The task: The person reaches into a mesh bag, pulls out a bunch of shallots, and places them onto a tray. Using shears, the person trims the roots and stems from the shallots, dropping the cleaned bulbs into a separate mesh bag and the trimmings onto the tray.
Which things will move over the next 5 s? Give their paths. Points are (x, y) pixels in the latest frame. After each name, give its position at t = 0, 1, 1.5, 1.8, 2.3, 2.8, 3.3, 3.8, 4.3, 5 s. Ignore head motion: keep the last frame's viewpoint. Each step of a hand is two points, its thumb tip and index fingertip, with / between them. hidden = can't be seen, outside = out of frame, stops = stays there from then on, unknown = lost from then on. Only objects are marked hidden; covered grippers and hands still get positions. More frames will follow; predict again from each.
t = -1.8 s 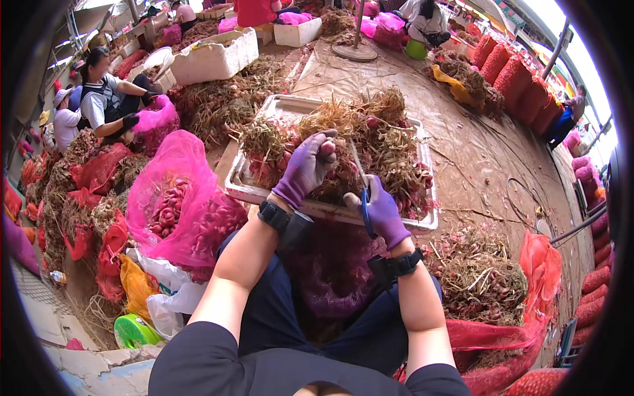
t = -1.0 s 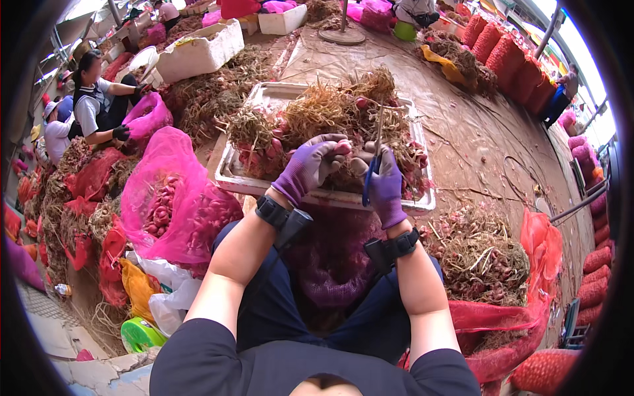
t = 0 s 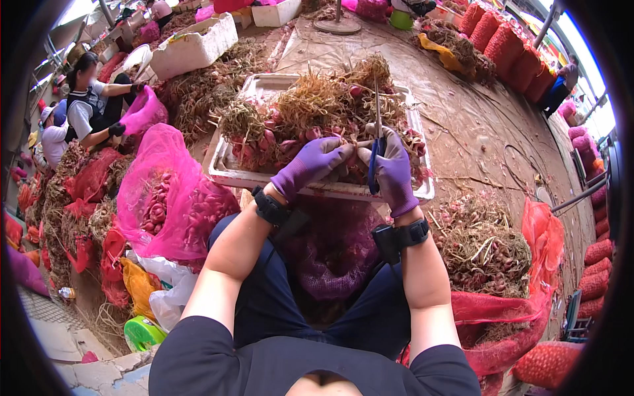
blue-handled shears: (377, 138) (384, 143) (386, 141) (391, 138) (371, 135) (369, 137) (377, 135) (368, 136) (379, 136) (378, 139)
left hand: (351, 147)/(349, 161) (350, 142)/(359, 146) (353, 145)/(360, 139) (355, 141)/(363, 141) (349, 140)/(354, 137) (349, 144)/(350, 141) (356, 150)/(359, 147) (357, 156)/(360, 149) (351, 146)/(359, 142) (348, 147)/(356, 143)

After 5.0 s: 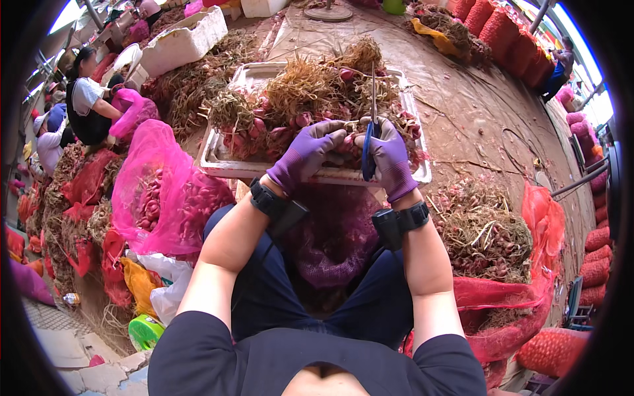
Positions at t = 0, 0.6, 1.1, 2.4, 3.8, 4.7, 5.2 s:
small red shallot cluster: (351, 135) (333, 136) (335, 125) (351, 132) (351, 123) (355, 123) (349, 123)
left hand: (342, 132)/(350, 127) (328, 127)/(337, 135) (339, 145)/(344, 128) (345, 133)/(357, 127) (346, 132)/(353, 114) (344, 138)/(348, 132) (347, 132)/(355, 137)
right hand: (357, 137)/(362, 121) (345, 131)/(357, 120) (365, 122)/(371, 121) (355, 136)/(360, 112) (353, 128)/(364, 113) (365, 124)/(375, 112) (358, 129)/(368, 114)

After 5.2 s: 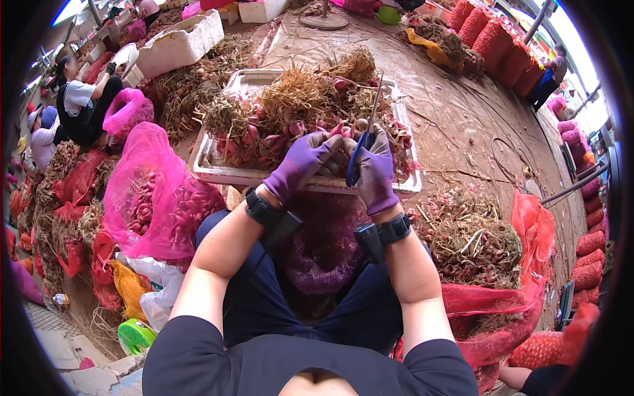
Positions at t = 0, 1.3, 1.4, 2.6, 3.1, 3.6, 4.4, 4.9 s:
blue-handled shears: (367, 132) (375, 129) (369, 127) (375, 129) (370, 127) (374, 129) (386, 130) (353, 127)
small red shallot cluster: (340, 133) (322, 138) (323, 138) (345, 142) (344, 143) (346, 149) (336, 132) (340, 137)
left hand: (338, 141)/(346, 147) (320, 128)/(335, 137) (321, 129)/(336, 137) (343, 144)/(347, 137) (341, 153)/(351, 132) (341, 161)/(350, 125) (334, 140)/(344, 116) (335, 150)/(339, 127)
right hand: (349, 138)/(359, 124) (359, 129)/(368, 119) (352, 132)/(361, 121) (354, 139)/(364, 123) (358, 138)/(369, 123) (357, 141)/(363, 125) (367, 138)/(378, 126) (346, 148)/(356, 126)

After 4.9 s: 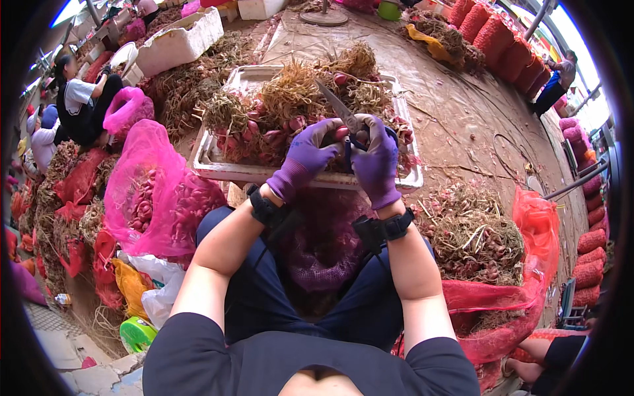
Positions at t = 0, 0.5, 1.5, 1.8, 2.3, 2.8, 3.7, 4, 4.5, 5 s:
blue-handled shears: (354, 123) (316, 140) (349, 155) (362, 133) (389, 125) (372, 128) (325, 131) (349, 118) (362, 113) (362, 117)
small red shallot cluster: (341, 133) (316, 127) (312, 118) (311, 120) (131, 174) hidden hidden hidden hidden hidden
left hand: (336, 146)/(340, 123) (322, 127)/(331, 119) (301, 107)/(310, 102) (306, 110)/(316, 107) (143, 170)/(138, 162) (293, 128)/(304, 111) (296, 139)/(309, 110) (297, 140)/(310, 110) (307, 136)/(316, 103) (300, 99)/(292, 93)
right hand: (347, 143)/(357, 121) (325, 153)/(328, 138) (333, 152)/(340, 161) (351, 133)/(348, 141) (378, 122)/(374, 122) (353, 127)/(360, 127) (317, 143)/(333, 133) (332, 128)/(332, 116) (345, 119)/(342, 108) (349, 117)/(341, 120)

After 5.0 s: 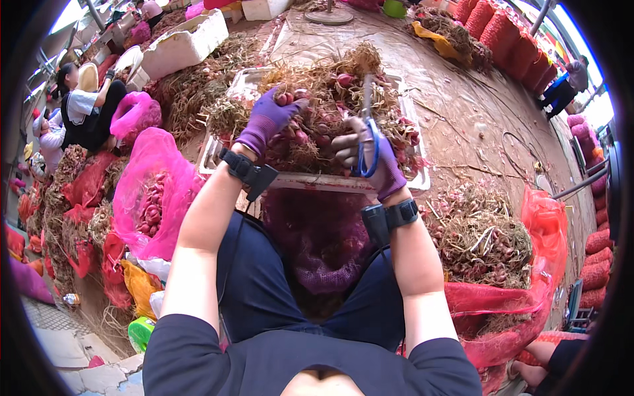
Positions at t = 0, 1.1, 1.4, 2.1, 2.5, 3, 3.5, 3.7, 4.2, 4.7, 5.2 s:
blue-handled shears: (367, 119) (319, 152) (313, 151) (346, 124) (351, 122) (361, 119) (363, 122) (362, 119) (303, 160) (355, 125) (381, 123)
bunch of shallots with dry stems: (295, 97) (294, 102) (301, 99) (306, 99) (306, 102) (305, 108) (313, 104) (306, 101) (300, 96) stops
red shallot with dry stem: (285, 99) (289, 97) (295, 101) (303, 114) (318, 136) (312, 137) (292, 112) (278, 112) (273, 116) (295, 124) (347, 131)
left hand: (304, 102)/(296, 96) (289, 102)/(284, 87) (293, 110)/(291, 91) (307, 129)/(312, 108) (328, 144)/(329, 121) (313, 144)/(313, 125) (299, 112)/(293, 100) (282, 99)/(282, 100) (275, 102)/(275, 104) (288, 108)/(296, 100) (341, 132)/(349, 130)
right hand: (353, 120)/(346, 123) (330, 137)/(298, 160) (322, 137)/(291, 160) (334, 115)/(327, 127) (332, 121)/(342, 126) (341, 123)/(354, 120) (360, 134)/(372, 123) (343, 128)/(360, 122) (307, 151)/(281, 173) (327, 139)/(332, 122) (364, 129)/(374, 113)

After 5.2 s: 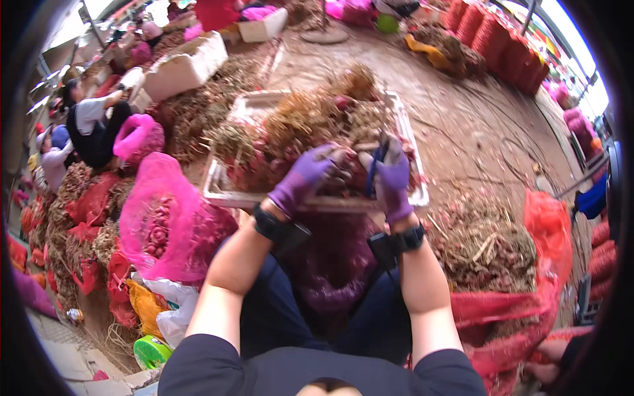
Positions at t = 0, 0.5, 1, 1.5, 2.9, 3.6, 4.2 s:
blue-handled shears: (380, 146) (376, 150) (365, 151) (384, 154) (359, 151) (355, 153) (387, 150)
red shallot with dry stem: (348, 155) (352, 167) (346, 162) (355, 166) (329, 161) (342, 161) (335, 146)
left hand: (342, 156)/(350, 153) (344, 164)/(354, 164) (344, 178)/(350, 154) (348, 177)/(355, 142) (327, 157)/(332, 160) (339, 159)/(341, 157) (325, 148)/(334, 144)
right hand: (364, 152)/(373, 137) (357, 160)/(368, 145) (356, 162)/(367, 147) (368, 163)/(372, 157) (349, 163)/(356, 149) (352, 164)/(365, 145) (368, 152)/(376, 148)

